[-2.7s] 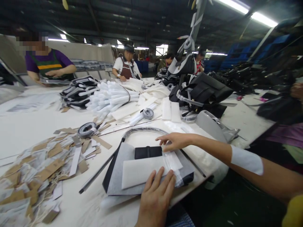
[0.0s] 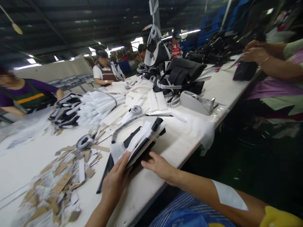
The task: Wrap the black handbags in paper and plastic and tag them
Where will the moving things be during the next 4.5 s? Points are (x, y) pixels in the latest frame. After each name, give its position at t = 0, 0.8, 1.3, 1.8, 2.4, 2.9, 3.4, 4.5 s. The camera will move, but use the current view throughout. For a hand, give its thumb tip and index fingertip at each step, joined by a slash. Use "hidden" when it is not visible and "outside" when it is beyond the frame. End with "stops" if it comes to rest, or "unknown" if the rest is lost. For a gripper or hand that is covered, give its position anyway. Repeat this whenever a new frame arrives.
black handbag with paper wrapping: (135, 144) (137, 139) (134, 137) (139, 134) (149, 146) (157, 145) stops
thin white wrapping strip: hidden (186, 128) (160, 132) (143, 134) (126, 136) (125, 129) (128, 142) (126, 141)
left hand: (129, 167)/(130, 154) (127, 164)/(125, 150) (124, 163)/(120, 149) (125, 161)/(126, 148) (147, 165)/(150, 155) (148, 167)/(150, 157) stops
right hand: (140, 163)/(141, 157) (183, 137)/(180, 128) (155, 155)/(151, 145) (135, 163)/(128, 160) (129, 136)/(131, 134) (124, 134)/(126, 132) (138, 134)/(133, 142) (126, 143)/(133, 140)

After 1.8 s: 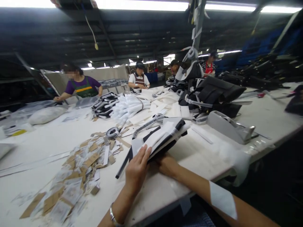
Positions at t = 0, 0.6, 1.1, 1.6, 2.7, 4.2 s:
black handbag with paper wrapping: (159, 140) (164, 155) (171, 156) stops
thin white wrapping strip: (164, 141) (147, 138) (148, 132) (147, 144) (146, 142) (145, 139)
left hand: (145, 159)/(150, 148) (164, 171)/(170, 163) (166, 173)/(170, 165) (165, 172)/(169, 164) (164, 172)/(168, 164) (169, 176)/(173, 167)
right hand: (153, 165)/(147, 160) (149, 139)/(151, 137) (146, 136)/(148, 135) (158, 140)/(152, 146) (146, 144)/(152, 144) (141, 134)/(141, 134)

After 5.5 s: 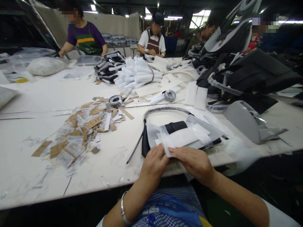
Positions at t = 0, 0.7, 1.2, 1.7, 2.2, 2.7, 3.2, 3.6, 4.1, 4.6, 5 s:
black handbag with paper wrapping: (180, 137) (180, 137) (180, 137) (180, 137) (180, 137) (173, 134) stops
thin white wrapping strip: (166, 142) (168, 145) (164, 133) (159, 135) (158, 129) (160, 130) (160, 130) (160, 130) (167, 177) (172, 174) (168, 176)
left hand: (169, 158)/(172, 150) (164, 158)/(168, 148) (167, 162)/(175, 154) (167, 160)/(175, 152) (163, 154)/(170, 146) (163, 154)/(172, 146) (162, 154)/(171, 146) (162, 154)/(171, 146) (160, 153)/(168, 145) stops
right hand: (181, 157)/(170, 155) (181, 165)/(172, 161) (174, 136)/(171, 134) (158, 128)/(158, 130) (172, 138)/(164, 129) (190, 172)/(183, 164) (183, 174)/(177, 162) (188, 170)/(181, 168) (168, 198)/(162, 194) (180, 186)/(177, 171) (178, 183)/(167, 180)

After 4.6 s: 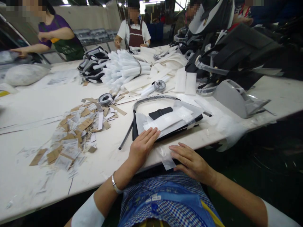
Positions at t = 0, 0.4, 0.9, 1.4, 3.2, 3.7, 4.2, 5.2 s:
thin white wrapping strip: (166, 158) (163, 160) (161, 149) (153, 131) stops
piece of clear tape: hidden hidden hidden hidden (255, 89) (277, 107) (268, 116) (152, 132)
left hand: (154, 142)/(160, 132) (154, 141)/(160, 133) (153, 142)/(160, 133) (150, 143)/(155, 137) unknown
right hand: (175, 167)/(171, 154) (172, 164)/(163, 163) (171, 147)/(160, 149) (153, 124)/(153, 127) (253, 84)/(255, 89) (287, 103)/(283, 106) (272, 115)/(269, 115) (152, 131)/(154, 130)

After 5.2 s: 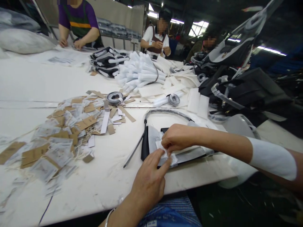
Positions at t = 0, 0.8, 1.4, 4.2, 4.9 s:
black handbag with paper wrapping: (176, 149) (176, 149) (176, 149) (175, 132) (179, 151)
coiled strap in plastic: (174, 100) (174, 100) (174, 100) hidden (169, 106)
thin white wrapping strip: (166, 154) (166, 154) (166, 154) (171, 143) (179, 162)
left hand: (157, 176)/(172, 159) (163, 182)/(178, 167) (160, 179)/(177, 163) (142, 93)/(148, 100) (230, 87)/(196, 93)
right hand: (168, 152)/(169, 151) (165, 153)/(163, 141) (156, 125)/(154, 123) unknown

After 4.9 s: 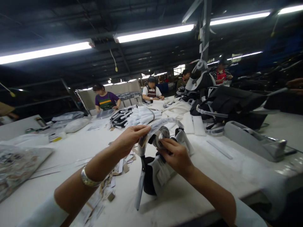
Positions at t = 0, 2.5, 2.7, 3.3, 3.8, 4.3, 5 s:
black handbag with paper wrapping: (163, 165) (177, 161) (175, 165) (171, 174) (171, 174) (170, 175) (169, 176)
coiled strap in plastic: (162, 136) (160, 134) (165, 135) (161, 141) (164, 137) (165, 137) (167, 141)
thin white wrapping strip: (161, 172) (174, 172) (174, 175) (172, 181) (173, 181) (171, 182) (170, 183)
brown and white cardboard strip: hidden (251, 130) (203, 138) (175, 141) (172, 140) (175, 137) (171, 136)
left hand: (153, 127)/(153, 129) (163, 126)/(159, 129) (166, 128)/(163, 129) (169, 131)/(168, 132) (171, 131)/(168, 129) (174, 133)/(170, 130) (172, 135)/(162, 124)
right hand: (160, 149)/(156, 141) (261, 134)/(255, 130) (219, 148)/(215, 153) (179, 145)/(173, 145) (171, 137)/(167, 137) (178, 131)/(170, 134) (184, 133)/(176, 135)

